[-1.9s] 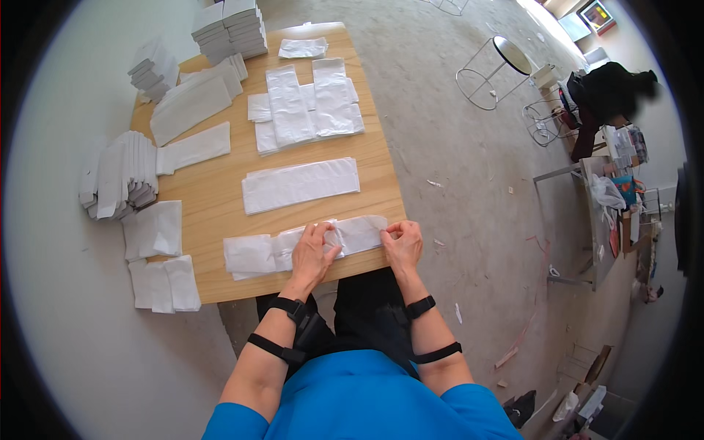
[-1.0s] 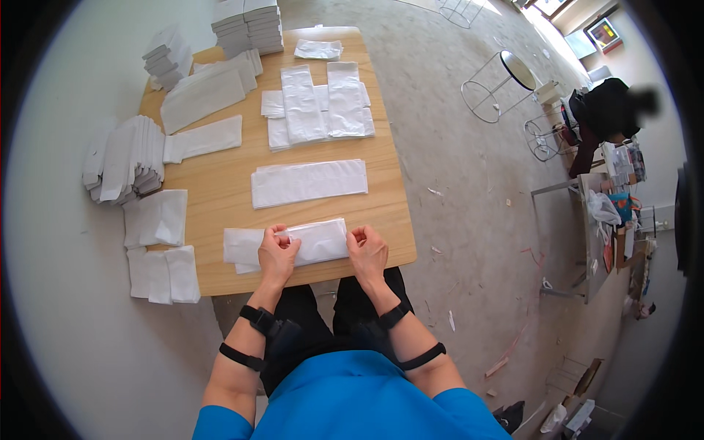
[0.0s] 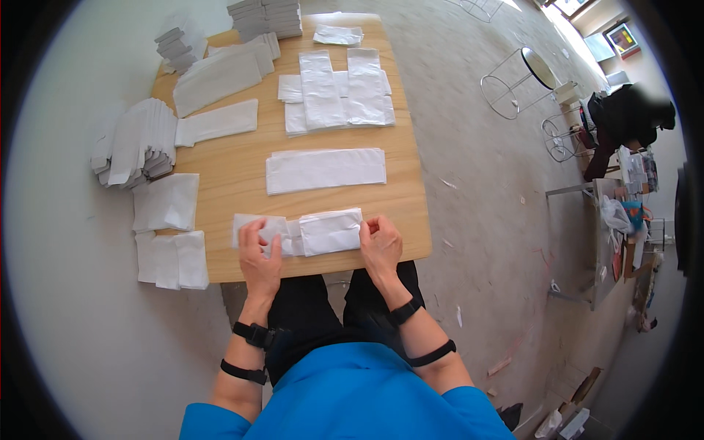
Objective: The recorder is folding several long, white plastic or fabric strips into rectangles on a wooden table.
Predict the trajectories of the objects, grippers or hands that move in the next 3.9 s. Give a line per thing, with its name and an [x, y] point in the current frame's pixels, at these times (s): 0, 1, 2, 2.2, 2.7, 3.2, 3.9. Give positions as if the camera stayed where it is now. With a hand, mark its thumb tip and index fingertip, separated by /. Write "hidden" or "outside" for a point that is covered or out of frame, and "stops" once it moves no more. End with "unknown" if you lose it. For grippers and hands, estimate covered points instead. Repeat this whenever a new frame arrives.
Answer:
white plastic strip: [269, 232] [333, 235] [362, 233] [360, 233] [358, 235] [361, 234] [365, 233]
white plastic strip: [269, 250] [269, 250] [269, 250] [269, 250] [269, 250] [269, 250] [281, 240]
left hand: [279, 238]/[267, 222] [297, 262]/[276, 231] [317, 274]/[321, 240] [317, 268]/[317, 232] [309, 264]/[305, 272] [290, 241]/[287, 236] [293, 236]/[281, 227]
right hand: [365, 225]/[369, 228] [387, 220]/[382, 227] [419, 225]/[410, 227] [418, 225]/[410, 227] [404, 226]/[403, 229] [407, 224]/[404, 228] [414, 226]/[410, 231]

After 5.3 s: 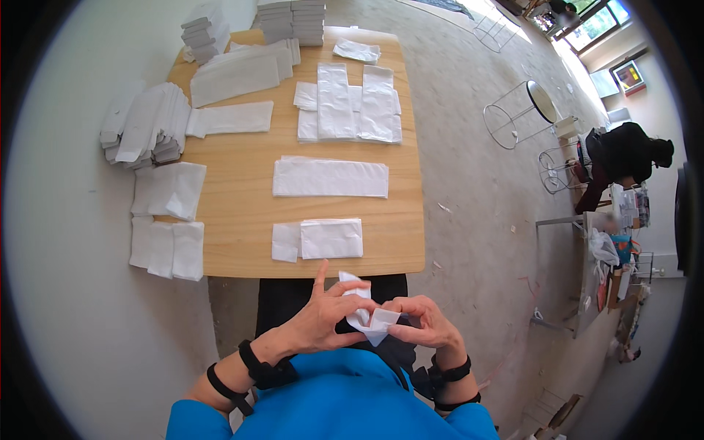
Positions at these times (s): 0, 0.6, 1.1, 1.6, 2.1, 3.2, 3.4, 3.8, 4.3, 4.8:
white plastic strip: [366, 313] [337, 264] [342, 250] [346, 262] [353, 239] [364, 235] stops
left hand: [360, 334]/[372, 301] [295, 264]/[294, 263] [302, 245]/[298, 245] [292, 258]/[293, 254] [306, 231]/[296, 219] [305, 230]/[294, 218] [306, 230]/[294, 218] [302, 237]/[301, 239] [299, 234]/[297, 237] [298, 257]/[291, 245]
right hand: [391, 330]/[383, 324] [390, 258]/[386, 257] [392, 263]/[387, 263] [396, 265]/[393, 265] [406, 240]/[404, 243] [405, 234]/[406, 237] [405, 234]/[408, 234] [378, 248]/[380, 242] [365, 239]/[365, 232] [329, 234]/[328, 229]

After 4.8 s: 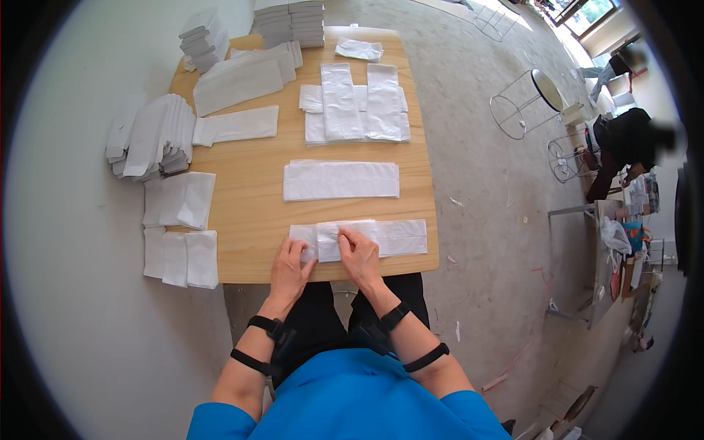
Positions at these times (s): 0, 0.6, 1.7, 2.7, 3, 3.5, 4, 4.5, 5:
white plastic strip: [305, 239] [330, 233] [346, 239] stops
left hand: [313, 261]/[305, 249] [329, 252]/[327, 249] [327, 255]/[318, 229] [328, 267]/[332, 226] [329, 266]/[331, 226] [329, 268]/[327, 224] [328, 266]/[328, 233] [330, 253]/[325, 239] [317, 230]/[327, 232]
right hand: [342, 236]/[342, 231] [333, 243]/[336, 242] [379, 246]/[395, 220] [363, 263]/[358, 220] [364, 263]/[359, 223] [355, 263]/[351, 224] [346, 267]/[344, 228] [358, 242]/[367, 220] [389, 216]/[385, 217]

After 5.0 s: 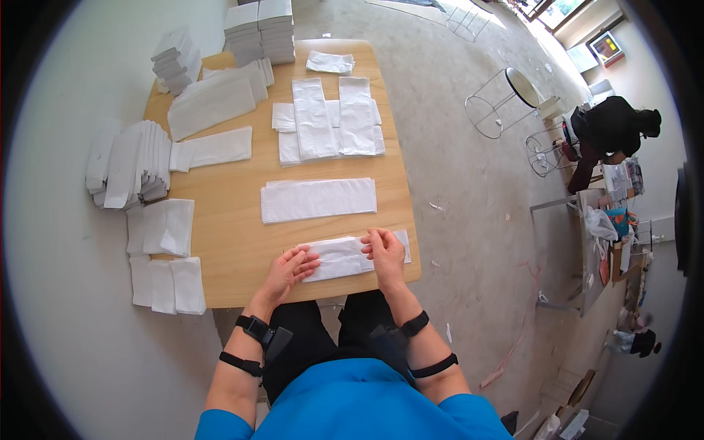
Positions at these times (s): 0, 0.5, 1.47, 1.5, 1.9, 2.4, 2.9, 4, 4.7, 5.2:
white plastic strip: [338, 257] [338, 257] [338, 257] [338, 257] [338, 257] [338, 257] [338, 257] [338, 257] [333, 258] [310, 261]
white plastic strip: [319, 198] [320, 197] [311, 217] [309, 218] [307, 292] [305, 291] [302, 264] [251, 274] [229, 273] [229, 273]
left hand: [301, 250]/[310, 251] [263, 247]/[268, 242] [238, 216]/[244, 220] [235, 222]/[239, 228] [228, 284]/[229, 283] [246, 293]/[249, 295] [248, 263]/[249, 266] [216, 265]/[210, 262] [314, 259]/[319, 259] [288, 258]/[292, 258]
right hand: [371, 232]/[367, 232] [304, 207]/[310, 205] [361, 196]/[347, 186] [363, 200]/[350, 190] [354, 280]/[347, 278] [361, 276]/[361, 274] [351, 247]/[361, 247] [371, 266]/[374, 268] [353, 264]/[359, 266] [332, 268]/[334, 263]

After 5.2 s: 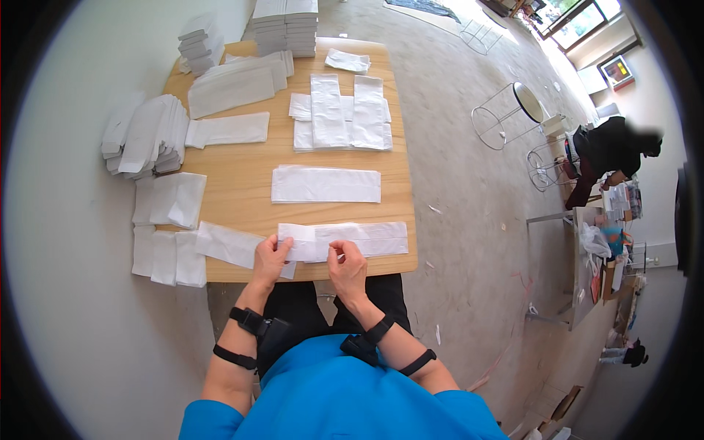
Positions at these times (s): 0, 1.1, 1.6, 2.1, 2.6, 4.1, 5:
white plastic strip: [310, 242] [291, 246] [284, 246] [284, 246] [284, 246] [291, 246] [322, 235]
left hand: [290, 238]/[292, 240] [283, 260]/[281, 254] [324, 271]/[320, 245] [333, 285]/[325, 248] [337, 284]/[328, 246] [254, 249]/[243, 251] [314, 245]/[313, 249]
right hand: [331, 250]/[333, 246] [329, 242]/[330, 239] [397, 234]/[395, 234] [403, 235]/[401, 234] [404, 235]/[401, 236] [330, 240]/[329, 237] [321, 247]/[324, 248]

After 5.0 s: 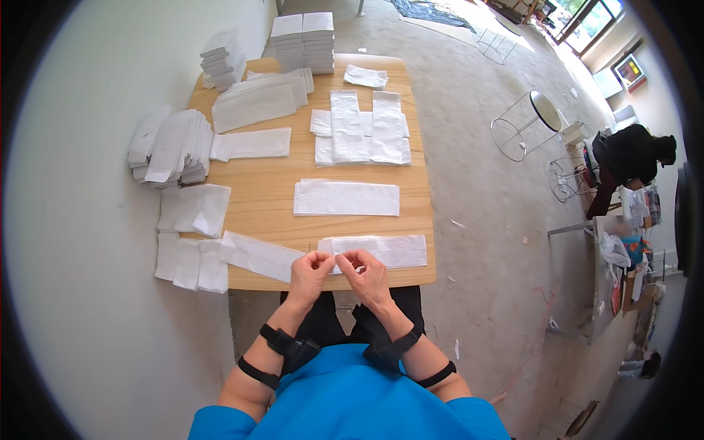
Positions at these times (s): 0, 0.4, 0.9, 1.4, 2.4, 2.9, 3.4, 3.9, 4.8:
white plastic strip: [264, 257] [264, 257] [264, 257] [264, 257] [269, 262] [247, 296] [252, 303] [314, 265] [323, 257]
left hand: [335, 256]/[334, 260] [338, 266]/[339, 261] [331, 264]/[334, 257] [317, 244]/[326, 248] [232, 245]/[227, 246] [206, 283]/[209, 272] [191, 277]/[199, 269] [256, 252]/[256, 253] [273, 251]/[269, 254]
right hand: [341, 258]/[344, 259] [372, 250]/[375, 252] [377, 249]/[385, 249] [369, 243]/[366, 244] [316, 300]/[318, 293] [316, 283]/[295, 263] [304, 278]/[285, 272] [369, 262]/[373, 260] [370, 251]/[379, 250]

